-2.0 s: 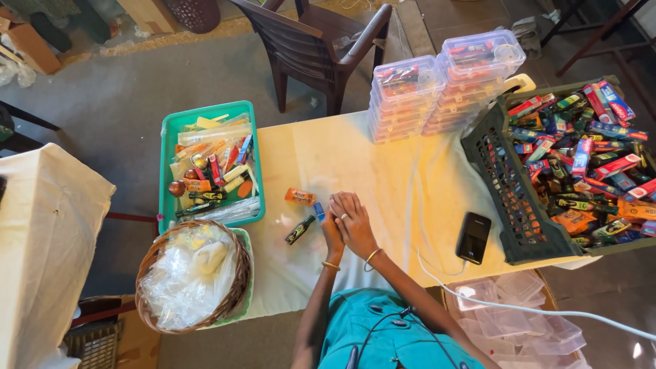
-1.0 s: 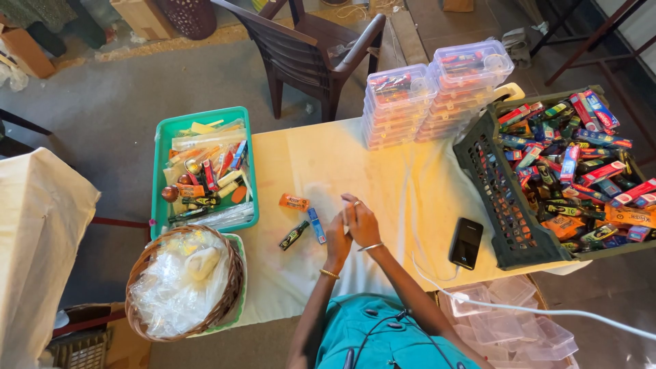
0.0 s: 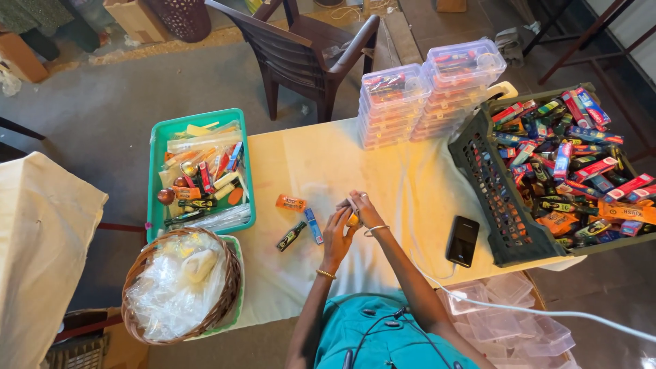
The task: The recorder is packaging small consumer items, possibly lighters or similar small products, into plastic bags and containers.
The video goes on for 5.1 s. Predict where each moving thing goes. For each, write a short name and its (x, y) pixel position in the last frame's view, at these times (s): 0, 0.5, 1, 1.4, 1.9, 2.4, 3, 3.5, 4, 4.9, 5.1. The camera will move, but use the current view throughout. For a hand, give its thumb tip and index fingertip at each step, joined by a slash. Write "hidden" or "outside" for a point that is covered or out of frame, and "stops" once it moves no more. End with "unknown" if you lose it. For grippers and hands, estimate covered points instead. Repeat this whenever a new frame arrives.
glossy golden-brown rounded piece: hidden hidden (338, 203) (360, 193) hidden hidden (354, 202) (352, 199) (347, 200) (341, 202) (352, 190)
small gray-brown sandpaper piece: (342, 205) (341, 205) (341, 191) (352, 175) (355, 180) (355, 180) (355, 180) (351, 180) (347, 184) (342, 190) (354, 175)
left hand: (355, 225)/(350, 207) (345, 220)/(342, 211) (345, 202)/(342, 193) (365, 198)/(362, 183) (353, 196)/(347, 187) (350, 203)/(343, 195) (364, 204)/(360, 184) (356, 205)/(353, 185) (338, 194)/(334, 183) (353, 202)/(345, 184) (358, 197)/(343, 175)
right hand: (354, 190)/(349, 193) (337, 213)/(345, 202) (340, 194)/(337, 183) (360, 169)/(353, 178) (346, 190)/(353, 176) (340, 202)/(340, 184) (363, 180)/(351, 176) (360, 179)/(346, 174) (333, 195)/(336, 176) (347, 182)/(341, 179) (364, 176)/(350, 174)

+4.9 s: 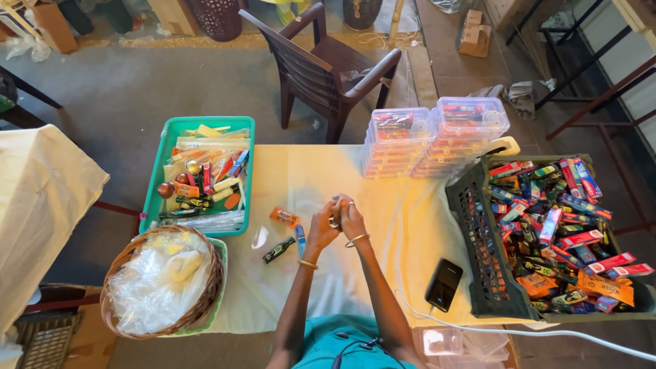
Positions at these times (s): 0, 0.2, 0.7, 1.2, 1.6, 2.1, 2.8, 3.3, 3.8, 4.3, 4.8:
glossy golden-brown rounded piece: (334, 219) (346, 209) (329, 216) (344, 203) (354, 216) (350, 214) (345, 211) (344, 206) (352, 217) (354, 220) (356, 223)
small gray-brown sandpaper piece: (337, 208) (350, 195) (332, 206) (356, 204) (365, 209) (341, 203) (349, 202) (350, 199) (355, 203) (344, 204) (360, 212)
left hand: (346, 222)/(340, 203) (351, 218)/(340, 194) (322, 203)/(328, 205) (349, 208)/(340, 196) (356, 222)/(351, 205) (338, 207)/(345, 210) (341, 207)/(344, 215) (347, 216)/(344, 197) (357, 227)/(351, 210) (341, 212)/(350, 208) (354, 233)/(355, 214)
right hand: (343, 201)/(338, 196) (360, 197)/(347, 193) (331, 209)/(333, 198) (360, 202)/(350, 199) (368, 206)/(352, 200) (342, 210)/(342, 194) (349, 211)/(348, 202) (354, 210)/(351, 195) (364, 203)/(353, 203) (345, 214)/(347, 200) (365, 207)/(360, 210)

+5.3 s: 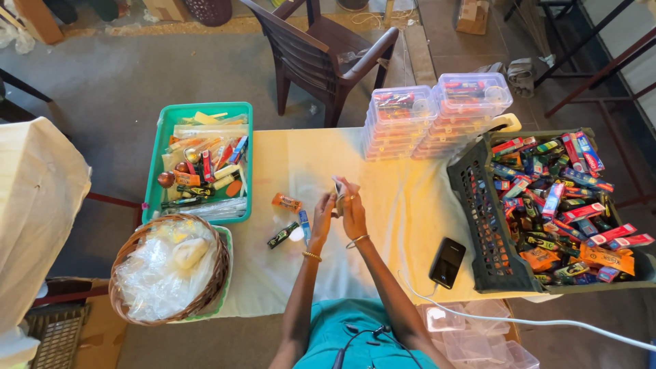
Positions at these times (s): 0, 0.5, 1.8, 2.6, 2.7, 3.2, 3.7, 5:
glossy golden-brown rounded piece: (334, 202) (334, 208) hidden (349, 195) (344, 192) (339, 198) (335, 204) hidden
small gray-brown sandpaper piece: (339, 191) (334, 192) (335, 193) (353, 200) (350, 198) (339, 189) (338, 195) (341, 191)
left hand: (329, 197)/(335, 201) (323, 194)/(337, 197) (331, 196)/(341, 197) (348, 205)/(344, 187) (344, 203)/(341, 184) (332, 197)/(344, 201) (325, 195)/(339, 206) (338, 200)/(338, 187)
right hand: (348, 194)/(343, 179) (340, 198)/(337, 184) (338, 202)/(339, 187) (355, 194)/(347, 192) (351, 195)/(345, 193) (341, 197)/(339, 188) (345, 200)/(344, 198) (340, 202)/(344, 185)

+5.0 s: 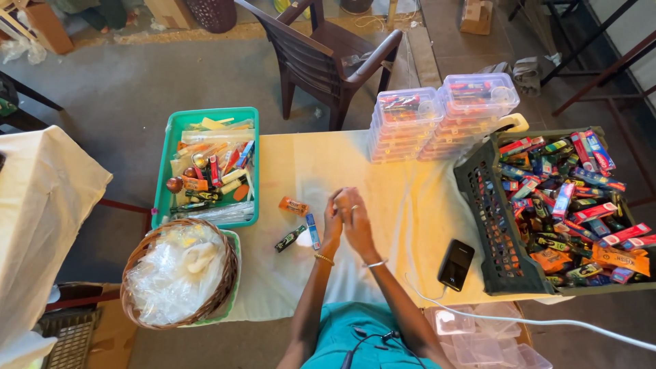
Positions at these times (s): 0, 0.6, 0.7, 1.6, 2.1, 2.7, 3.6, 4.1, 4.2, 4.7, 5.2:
small gray-brown sandpaper piece: (346, 195) (344, 199) (349, 200) (353, 202) (348, 203) (343, 205) (353, 204) (359, 204) (358, 204) (353, 206) (349, 207)
left hand: (344, 203)/(344, 190) (343, 206)/(349, 200) (349, 207)/(353, 200) (339, 201)/(348, 201) (341, 201)/(350, 196) (343, 206)/(339, 195) (340, 203)/(345, 202) (359, 206)/(364, 201) (352, 207)/(355, 200) (345, 208)/(343, 202) (352, 215)/(352, 211)
right hand: (345, 207)/(349, 189) (345, 207)/(339, 197) (358, 198)/(353, 187) (353, 204)/(353, 202) (345, 211)/(344, 198) (346, 210)/(347, 197) (342, 209)/(342, 194) (362, 208)/(364, 190) (352, 211)/(350, 194) (339, 222)/(343, 202) (353, 203)/(345, 203)

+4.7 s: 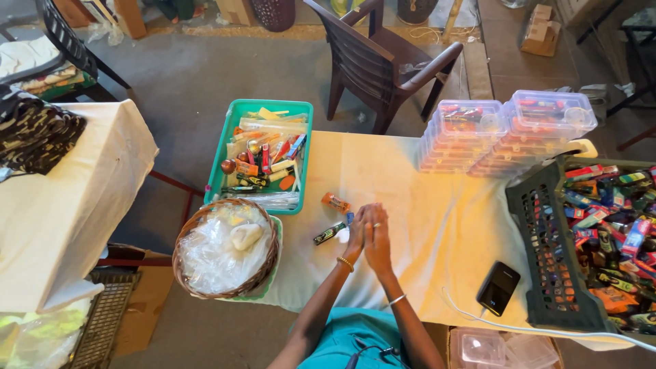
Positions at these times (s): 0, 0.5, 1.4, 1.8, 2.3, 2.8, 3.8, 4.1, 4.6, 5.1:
glossy golden-brown rounded piece: hidden (376, 217) hidden hidden hidden hidden (382, 227) (381, 224) (369, 224) (379, 230)
small gray-brown sandpaper piece: (383, 209) (378, 210) (368, 207) (373, 216) (370, 215) (373, 210) (384, 209) (380, 210) (394, 220) (383, 216)
left hand: (372, 211)/(372, 204) (380, 219)/(380, 215) (364, 207)/(373, 207) (379, 219)/(382, 228) (372, 209)/(378, 209) (378, 213)/(378, 205) (383, 236)/(383, 216) (385, 234)/(368, 208) (380, 233)/(377, 217) (382, 239)/(383, 220)
right hand: (367, 223)/(373, 204) (383, 207)/(374, 205) (372, 216)/(372, 197) (376, 218)/(372, 211) (372, 222)/(371, 206) (374, 220)/(374, 202) (393, 208)/(378, 210) (394, 206)/(376, 207) (391, 219)/(396, 204) (390, 211)/(378, 210)

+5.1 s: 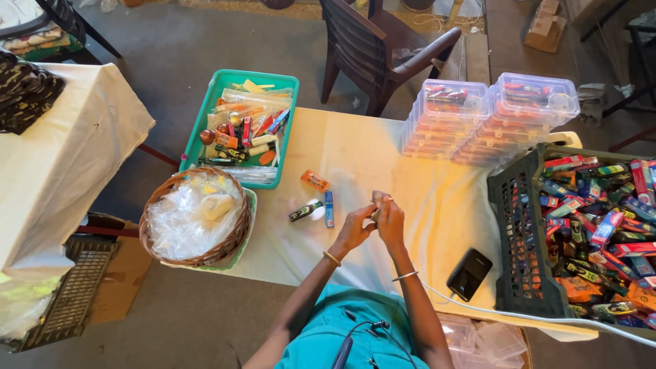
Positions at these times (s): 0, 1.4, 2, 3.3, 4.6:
glossy golden-brown rounded piece: (374, 214) hidden (381, 218) (366, 220) (372, 227)
small gray-brown sandpaper piece: (378, 200) (368, 207) (377, 202) (371, 204) (376, 220)
left hand: (376, 224)/(379, 204) (372, 226)/(371, 221) (376, 230)/(382, 209) (367, 227)/(373, 210) (374, 234)/(376, 221)
right hand: (386, 195)/(374, 194) (371, 205)/(367, 199) (392, 198)/(376, 193) (377, 203)/(367, 201) (384, 204)/(379, 224)

